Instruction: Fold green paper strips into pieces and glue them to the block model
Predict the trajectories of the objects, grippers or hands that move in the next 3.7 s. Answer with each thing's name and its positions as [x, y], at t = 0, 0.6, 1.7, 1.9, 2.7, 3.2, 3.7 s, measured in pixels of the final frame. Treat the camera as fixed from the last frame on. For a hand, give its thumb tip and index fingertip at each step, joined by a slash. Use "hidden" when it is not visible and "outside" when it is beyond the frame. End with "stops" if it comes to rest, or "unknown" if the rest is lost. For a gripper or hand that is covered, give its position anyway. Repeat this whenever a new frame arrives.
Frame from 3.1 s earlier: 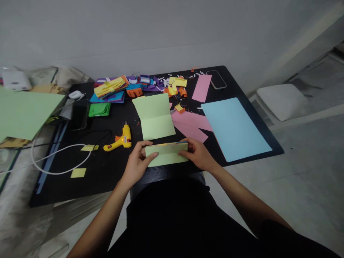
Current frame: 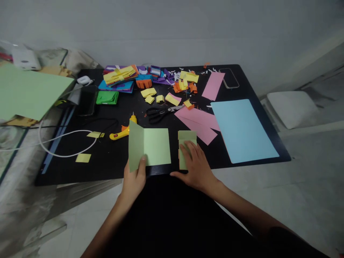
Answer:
stack of colored paper strips with green top: [188, 150] [189, 151] [169, 151] [168, 151] [166, 148] [167, 148] [169, 148]
folded light green paper sheet: [148, 147] [155, 151] [156, 149] [155, 149] [150, 149] [151, 147] [155, 146]
left hand: [144, 156]/[145, 151] [149, 160]/[151, 154] [157, 161]/[157, 147] [156, 161]/[157, 147] [145, 157]/[150, 152] [158, 158]/[155, 150] [157, 155]/[158, 146]
right hand: [171, 170]/[178, 144] [189, 163]/[188, 144] [159, 172]/[158, 147] [156, 172]/[158, 147] [157, 170]/[156, 147] [156, 170]/[157, 145] [157, 167]/[158, 145]

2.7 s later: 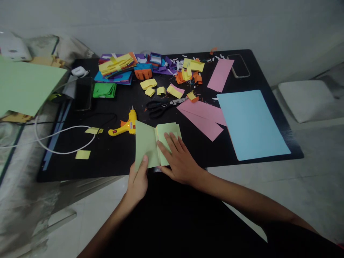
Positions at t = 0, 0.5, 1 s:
left hand: [146, 154]/[151, 148] [160, 155]/[157, 146] [159, 152]/[159, 142]

